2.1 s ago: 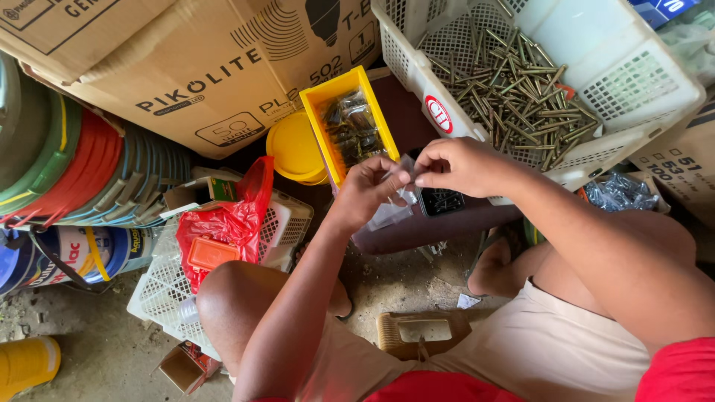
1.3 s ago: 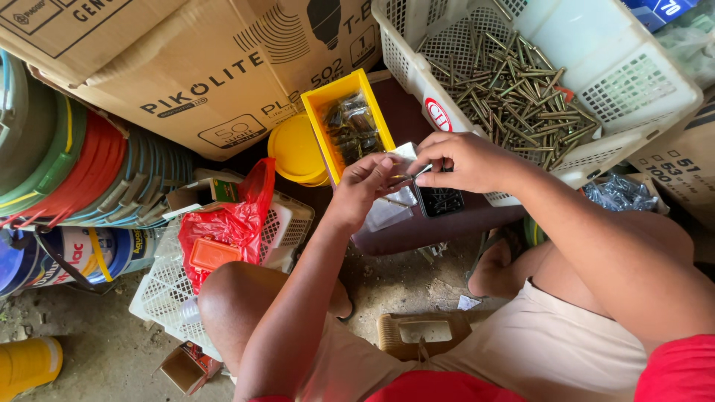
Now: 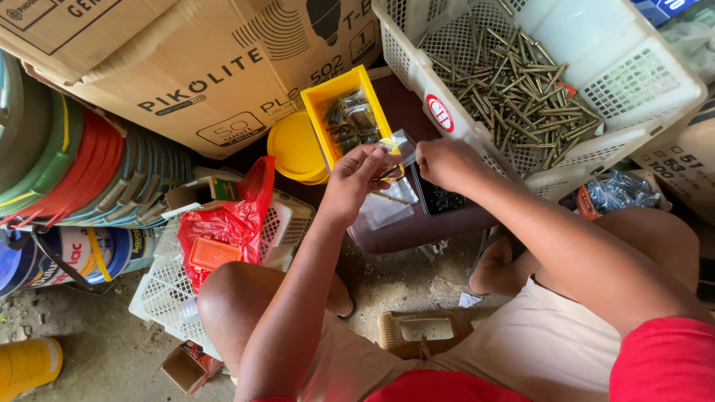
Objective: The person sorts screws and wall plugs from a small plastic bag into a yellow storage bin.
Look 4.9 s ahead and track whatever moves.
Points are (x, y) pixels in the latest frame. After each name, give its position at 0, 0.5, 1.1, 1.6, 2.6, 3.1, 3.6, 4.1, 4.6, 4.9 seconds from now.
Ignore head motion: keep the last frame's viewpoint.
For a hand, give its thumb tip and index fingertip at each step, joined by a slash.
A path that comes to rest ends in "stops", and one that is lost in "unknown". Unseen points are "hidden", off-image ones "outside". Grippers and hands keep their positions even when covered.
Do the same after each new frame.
small clear plastic bag: (392, 152) (397, 152) (403, 158) (399, 151) (398, 147) (401, 147) (416, 162) (414, 167) (412, 163) (410, 160)
black screw: hidden (427, 137) (411, 165) hidden hidden hidden hidden hidden hidden hidden
black screw: hidden hidden hidden hidden hidden (448, 124) (428, 159) hidden hidden hidden
left hand: (380, 151)/(389, 152) (380, 149)/(387, 150) (391, 156)/(400, 156) (382, 151)/(389, 154) (377, 148)/(386, 147) (379, 148)/(390, 147) (399, 158)/(409, 164) (402, 163)/(414, 167) (395, 158)/(408, 160) (392, 158)/(406, 160)
right hand: (419, 167)/(426, 162) (446, 139)/(441, 127) (411, 170)/(398, 162) (423, 147)/(419, 142) (426, 163)/(431, 172) (447, 128)/(440, 119) (439, 158)/(431, 150) (434, 167)/(424, 161) (438, 166)/(424, 165) (432, 176)/(425, 166)

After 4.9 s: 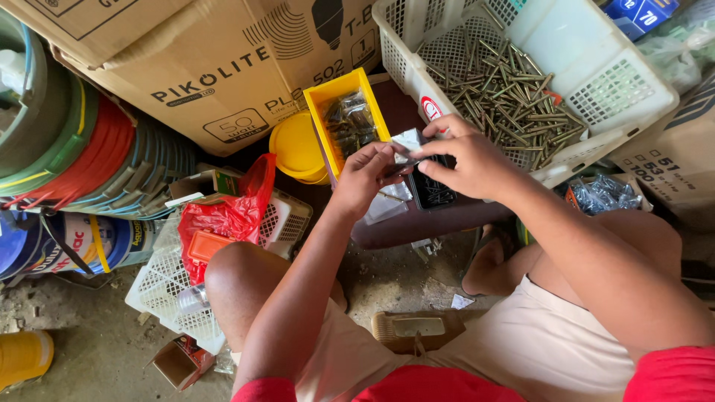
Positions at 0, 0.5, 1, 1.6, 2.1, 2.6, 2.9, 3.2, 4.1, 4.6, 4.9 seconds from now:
small clear plastic bag: (404, 148) (402, 153) (394, 148) (396, 147) (406, 152) (404, 158) (404, 153) (403, 155) (389, 197) (388, 195) (388, 181)
left hand: (387, 147)/(400, 150) (386, 149)/(396, 151) (375, 144)/(384, 145) (378, 144)/(385, 146) (389, 148)/(397, 152) (390, 152)/(400, 156) (386, 148)/(396, 153) (387, 149)/(397, 156) (379, 178)/(392, 187) (375, 176)/(388, 182) (377, 168)/(388, 174)
right hand: (424, 163)/(418, 155) (417, 177)/(412, 166) (430, 183)/(435, 185) (426, 174)/(419, 154) (428, 144)/(429, 135) (420, 161)/(407, 153) (434, 156)/(415, 151) (430, 161)/(412, 156) (430, 176)/(431, 163) (426, 175)/(426, 166) (426, 168)/(425, 164)

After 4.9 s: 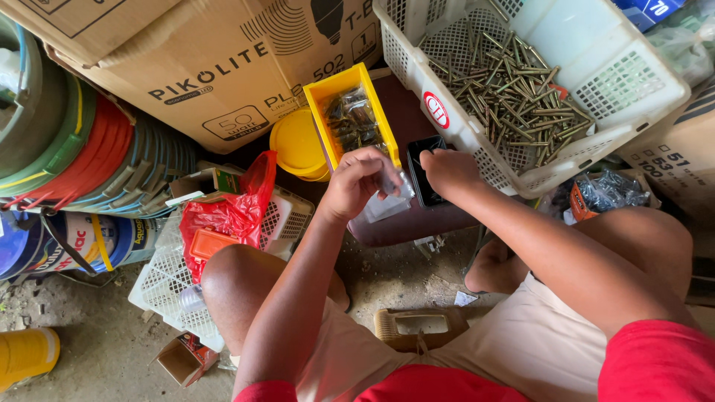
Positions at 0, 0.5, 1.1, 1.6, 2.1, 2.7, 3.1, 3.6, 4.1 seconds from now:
small clear plastic bag: (391, 180) (395, 154) (393, 150) (391, 147) (405, 151) (407, 157) (400, 151) (396, 168) (392, 194)
black screw: hidden hidden (421, 155) (417, 141) hidden hidden hidden hidden hidden
left hand: (379, 167)/(391, 172) (373, 150)/(385, 146) (369, 149)/(380, 144) (368, 148)/(378, 141) (386, 151)/(393, 147) (393, 155)/(402, 154) (381, 146)/(391, 143) (377, 151)/(391, 151) (380, 174)/(390, 181)
right hand: (430, 165)/(428, 161) (426, 173)/(428, 163) (425, 158)/(429, 150) (425, 149)/(429, 135) (433, 142)/(420, 142) (419, 162)/(411, 157) (429, 153)/(406, 147) (440, 137)/(422, 131) (424, 180)/(425, 165)

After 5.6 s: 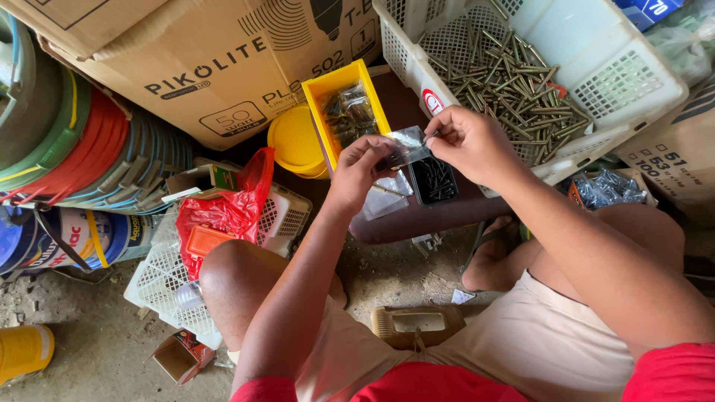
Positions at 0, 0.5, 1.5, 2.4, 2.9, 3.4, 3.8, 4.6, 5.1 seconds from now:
small clear plastic bag: (403, 147) (405, 152) (401, 150) (387, 183) (388, 184) (389, 183) (389, 178) (407, 150) (409, 152)
left hand: (383, 145)/(392, 143) (391, 149)/(398, 147) (382, 145)/(389, 142) (373, 165)/(385, 170) (371, 165)/(382, 169) (372, 165)/(383, 170) (372, 157)/(384, 162) (392, 147)/(399, 146) (392, 146)/(400, 146)
right hand: (432, 143)/(427, 131) (424, 152)/(413, 149) (407, 168)/(397, 148) (423, 179)/(426, 164) (422, 157)/(424, 159) (441, 154)/(439, 157) (435, 158)/(439, 160) (426, 145)/(426, 133) (427, 147)/(421, 139)

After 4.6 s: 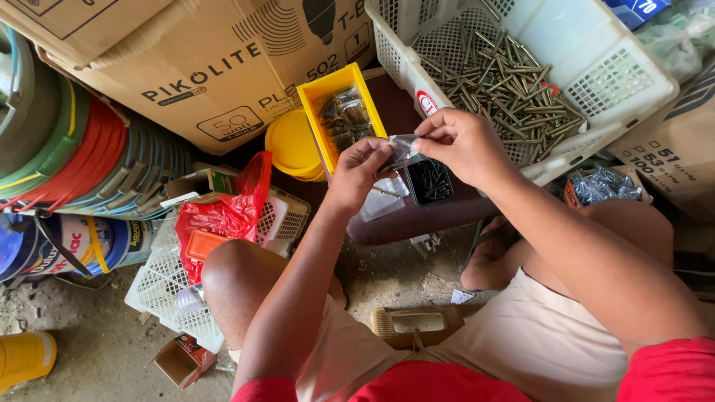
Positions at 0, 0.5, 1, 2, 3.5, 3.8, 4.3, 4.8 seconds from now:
small clear plastic bag: (400, 151) (403, 153) (397, 147) (383, 194) (383, 187) (384, 186) (388, 156) (391, 144)
left hand: (386, 148)/(392, 147) (386, 148)/(394, 148) (378, 145)/(384, 145) (380, 167)/(390, 177) (377, 167)/(387, 177) (376, 166)/(386, 176) (367, 146)/(375, 150) (382, 153)/(380, 140)
right hand: (418, 145)/(418, 134) (419, 148)/(413, 140) (420, 150)/(404, 138) (436, 133)/(419, 128) (417, 148)/(413, 145) (424, 149)/(419, 147) (424, 163)/(423, 158) (420, 138)/(421, 134)

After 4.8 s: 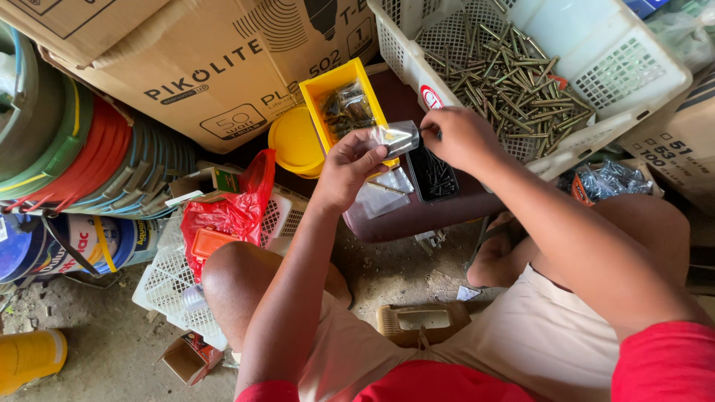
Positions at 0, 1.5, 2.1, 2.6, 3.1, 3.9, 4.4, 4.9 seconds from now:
small clear plastic bag: (394, 140) (406, 157) (388, 149) (387, 160) (379, 145) (393, 146) (401, 150) (403, 149)
left hand: (385, 149)/(383, 136) (399, 150)/(404, 150) (369, 138)/(375, 142) (367, 142)/(375, 145) (361, 138)/(368, 140) (379, 140)/(383, 141) (384, 141)/(390, 144) (401, 166)/(398, 137)
right hand: (423, 133)/(424, 129) (412, 158)/(417, 150) (423, 137)/(412, 132) (430, 148)/(427, 148) (419, 126)/(417, 117) (409, 146)/(404, 138) (416, 153)/(418, 129) (423, 156)/(415, 145)

